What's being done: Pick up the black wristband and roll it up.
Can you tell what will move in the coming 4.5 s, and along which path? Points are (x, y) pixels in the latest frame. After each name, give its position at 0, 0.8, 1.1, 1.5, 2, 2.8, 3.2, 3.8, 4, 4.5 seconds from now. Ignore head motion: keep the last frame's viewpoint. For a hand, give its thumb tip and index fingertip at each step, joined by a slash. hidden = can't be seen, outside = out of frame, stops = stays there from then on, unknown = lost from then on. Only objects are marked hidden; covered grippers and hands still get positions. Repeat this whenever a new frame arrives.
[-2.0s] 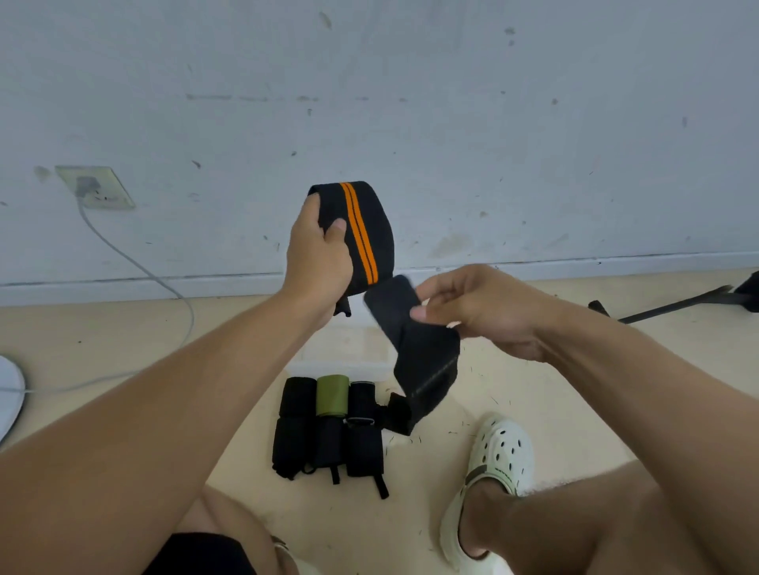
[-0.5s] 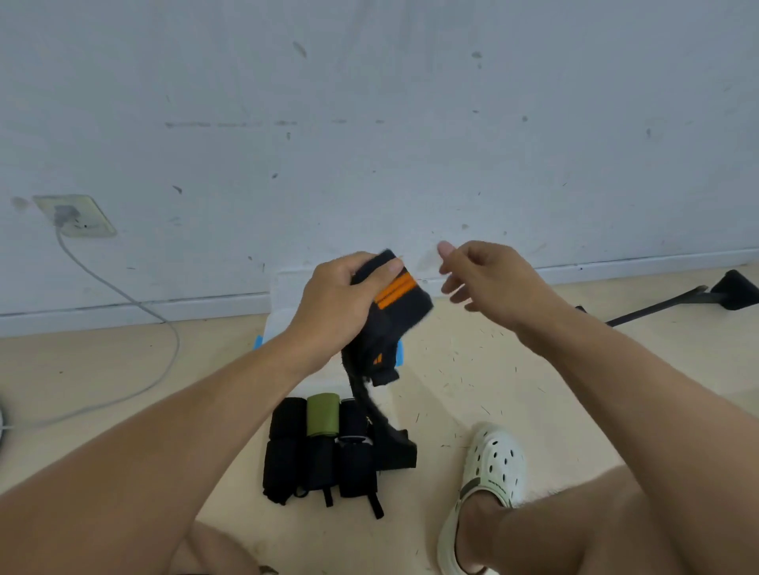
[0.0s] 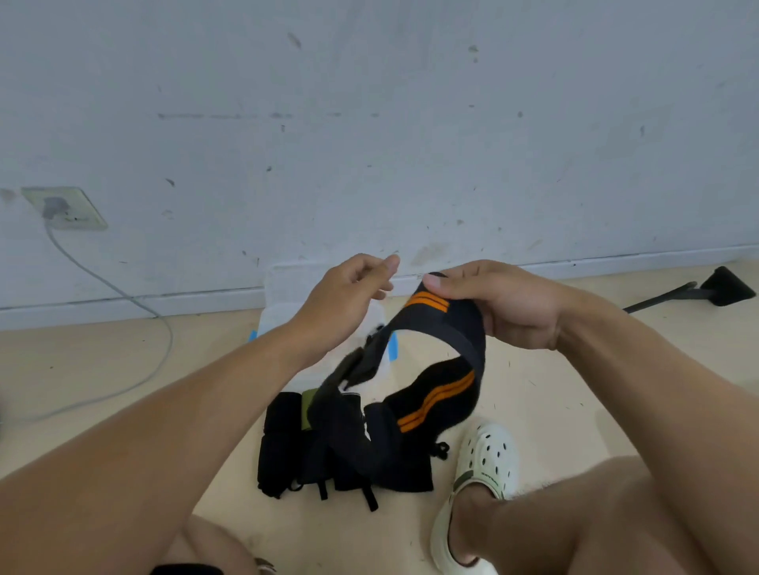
black wristband with orange stripes: (436, 326) (399, 308) (431, 319) (410, 307) (404, 327) (421, 322) (418, 331) (413, 324) stops
left hand: (396, 256)/(399, 277) (363, 255)/(373, 259) (404, 255)/(415, 270) (394, 266)/(396, 273) (399, 247)/(403, 260) (411, 274)/(419, 282) (415, 284)/(416, 286) (417, 310)/(408, 273) (416, 297)/(403, 274) (412, 269)/(407, 280)
right hand: (420, 287)/(416, 314) (425, 346)/(412, 339) (425, 268)/(412, 284) (421, 278)/(418, 258) (420, 278)/(417, 283) (416, 294)/(419, 269) (416, 302)/(418, 284) (428, 289)/(411, 275) stops

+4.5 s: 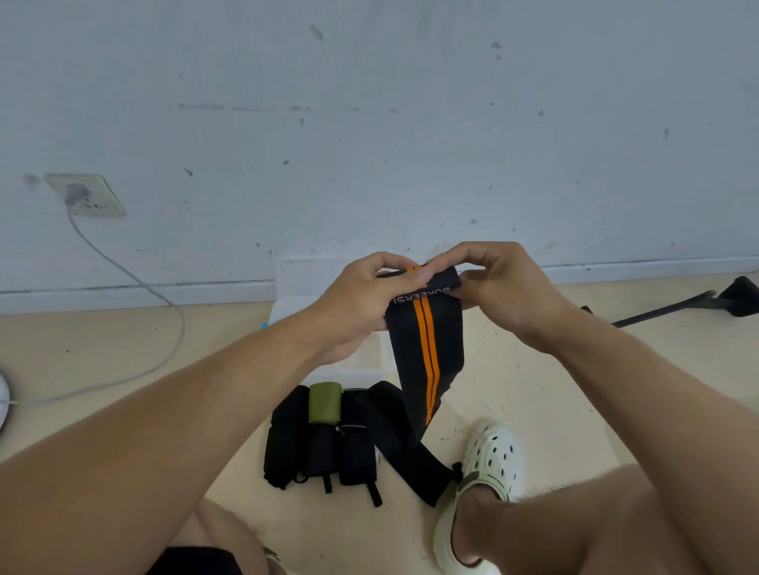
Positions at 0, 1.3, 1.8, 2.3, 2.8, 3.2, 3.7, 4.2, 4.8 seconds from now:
black wristband with orange stripes: (425, 322) (411, 308) (410, 307) (403, 295) stops
left hand: (429, 266)/(423, 276) (416, 276)/(410, 258) (416, 284)/(408, 262) (414, 262)/(404, 254) (417, 260)/(411, 261) (417, 282)/(401, 257) (412, 257)/(411, 258) (416, 251)/(412, 255) (412, 273)/(403, 252)
right hand: (444, 288)/(428, 274) (425, 285)/(422, 244) (426, 279)/(423, 264) (425, 282)/(427, 252) (434, 277)/(427, 246) (431, 270)/(418, 252) (430, 280)/(423, 248) (430, 275)/(429, 236) (424, 260)/(410, 253)

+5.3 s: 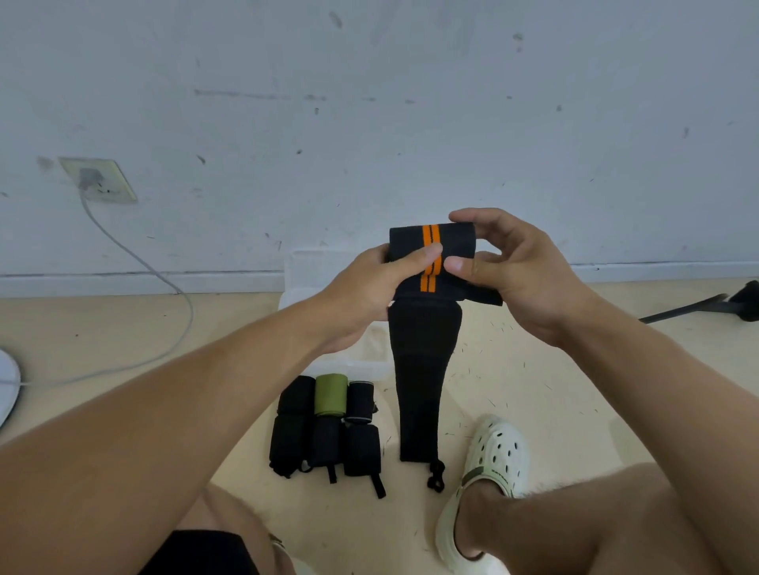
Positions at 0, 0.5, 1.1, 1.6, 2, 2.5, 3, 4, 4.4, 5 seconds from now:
black wristband with orange stripes: (429, 279) (430, 274) (419, 277) (432, 273) (424, 278) (420, 274) (420, 265) (424, 272) (419, 271) (424, 266)
left hand: (437, 247)/(443, 257) (440, 256)/(436, 247) (429, 276)/(417, 247) (454, 256)/(440, 249) (427, 240)/(424, 251) (446, 263)/(423, 235) (434, 275)/(416, 245) (431, 234)/(441, 252) (433, 263)/(420, 242) (435, 262)/(422, 242)
right hand: (449, 262)/(451, 219) (456, 257)/(452, 228) (446, 271)/(430, 247) (454, 275)/(447, 236) (446, 295)/(440, 239) (437, 284)/(432, 240) (447, 298)/(436, 225) (442, 291)/(435, 244) (444, 270)/(424, 237) (396, 304)/(424, 216)

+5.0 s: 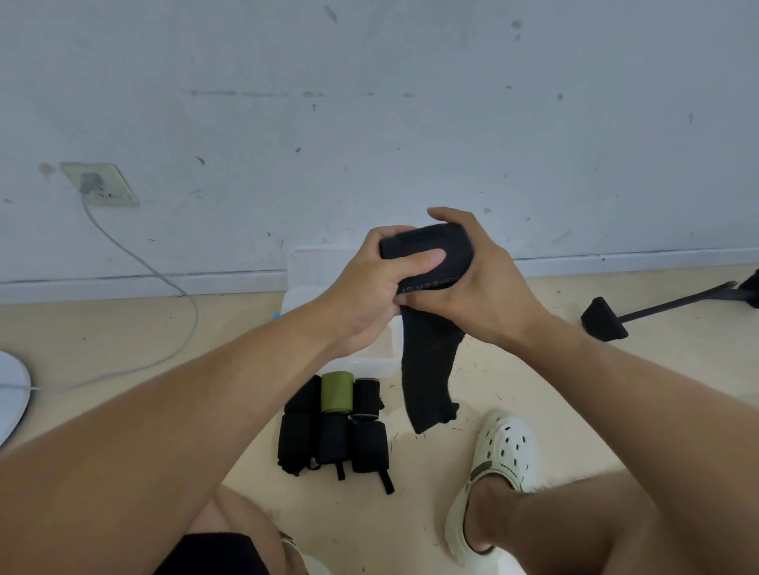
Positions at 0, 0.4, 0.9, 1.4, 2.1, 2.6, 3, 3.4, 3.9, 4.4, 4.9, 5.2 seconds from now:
black wristband with orange stripes: (427, 261) (413, 258) (409, 258) (402, 258) (410, 257) (412, 257) (413, 254) (411, 263) (414, 266) (416, 267) (417, 267) (419, 276)
left hand: (438, 257)/(424, 237) (425, 262)/(412, 235) (427, 240)/(407, 232) (418, 269)/(400, 231) (413, 238)/(405, 233) (418, 248)/(403, 233) (423, 261)/(405, 228) (413, 246)/(404, 239) (414, 257)/(411, 233) (416, 262)/(406, 233) (414, 243)/(408, 241) (418, 265)/(406, 241)
right hand: (399, 300)/(425, 211) (400, 293)/(408, 230) (411, 281)/(416, 219) (428, 241)/(406, 240) (433, 253)/(422, 211) (431, 275)/(428, 218) (431, 255)/(422, 230) (427, 259)/(419, 226) (434, 260)/(422, 234) (430, 265)/(424, 229) (429, 263)/(426, 235) (434, 254)/(416, 261)

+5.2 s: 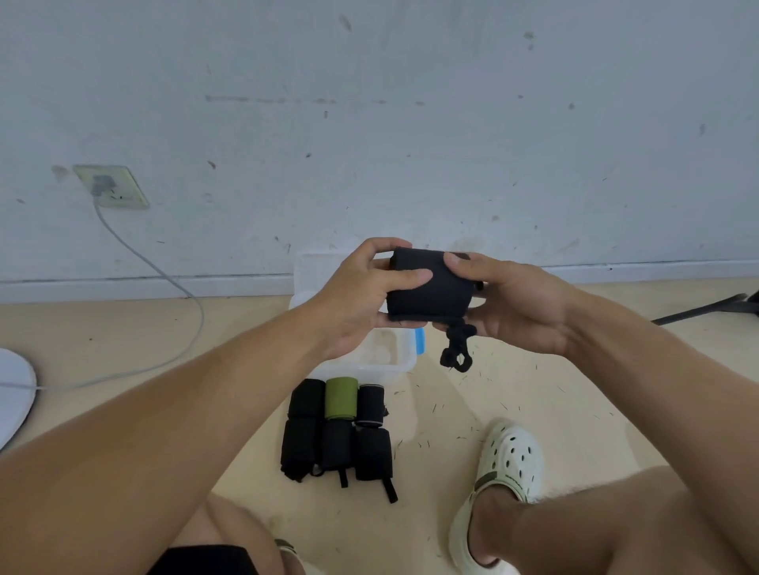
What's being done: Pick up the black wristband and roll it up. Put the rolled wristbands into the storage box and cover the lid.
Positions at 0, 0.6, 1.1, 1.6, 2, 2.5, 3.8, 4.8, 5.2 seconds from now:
black wristband with orange stripes: (429, 285) (423, 283) (408, 316) (409, 379) (419, 398) (398, 405) (404, 410) (362, 318) (342, 326)
left hand: (429, 274)/(416, 249) (421, 276)/(399, 254) (418, 322)/(385, 288) (395, 421)/(386, 368) (324, 398)/(342, 368) (336, 423)/(352, 390) (388, 430)/(400, 402) (367, 316)/(352, 297) (344, 357)/(334, 311)
right hand: (445, 263)/(426, 269) (431, 272)/(424, 280) (400, 300)/(398, 310) (393, 378)/(409, 368) (408, 408)/(424, 396) (388, 405)/(401, 399) (414, 433)/(395, 392) (367, 306)/(359, 308) (339, 320)/(340, 316)

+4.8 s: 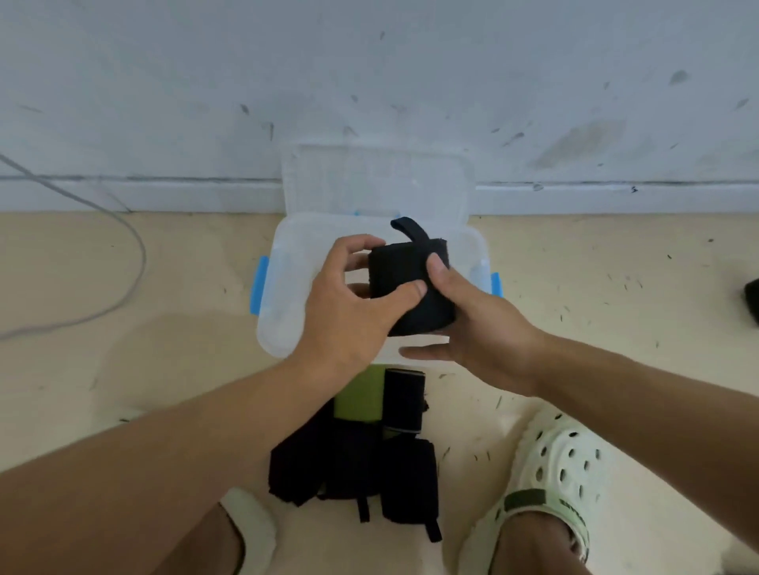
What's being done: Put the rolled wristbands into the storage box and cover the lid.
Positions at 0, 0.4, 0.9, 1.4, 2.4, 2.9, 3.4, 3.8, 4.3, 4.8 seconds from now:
black wristband with orange stripes: (410, 287) (364, 285) (345, 290) (330, 292) (324, 288) stops
rolled black wristband: (409, 480) (409, 480) (409, 480) (409, 480) (409, 480) (413, 481) (420, 470) (413, 304) (391, 301) (371, 290)
left hand: (419, 280)/(388, 238) (367, 337)/(351, 254) (335, 329)/(319, 247) (297, 305)/(286, 233) (377, 377)/(400, 353) (394, 481)/(386, 475) (392, 381)/(406, 400) (360, 314)/(330, 262) (359, 319)/(325, 254) (358, 318)/(319, 252)
right hand: (422, 262)/(398, 256) (361, 273)/(361, 261) (333, 274)/(352, 272) (321, 283)/(344, 288) (398, 421)/(396, 422) (400, 493)/(407, 473) (407, 492)/(414, 434) (398, 315)/(416, 271) (371, 297)/(400, 293) (359, 277)/(384, 294)

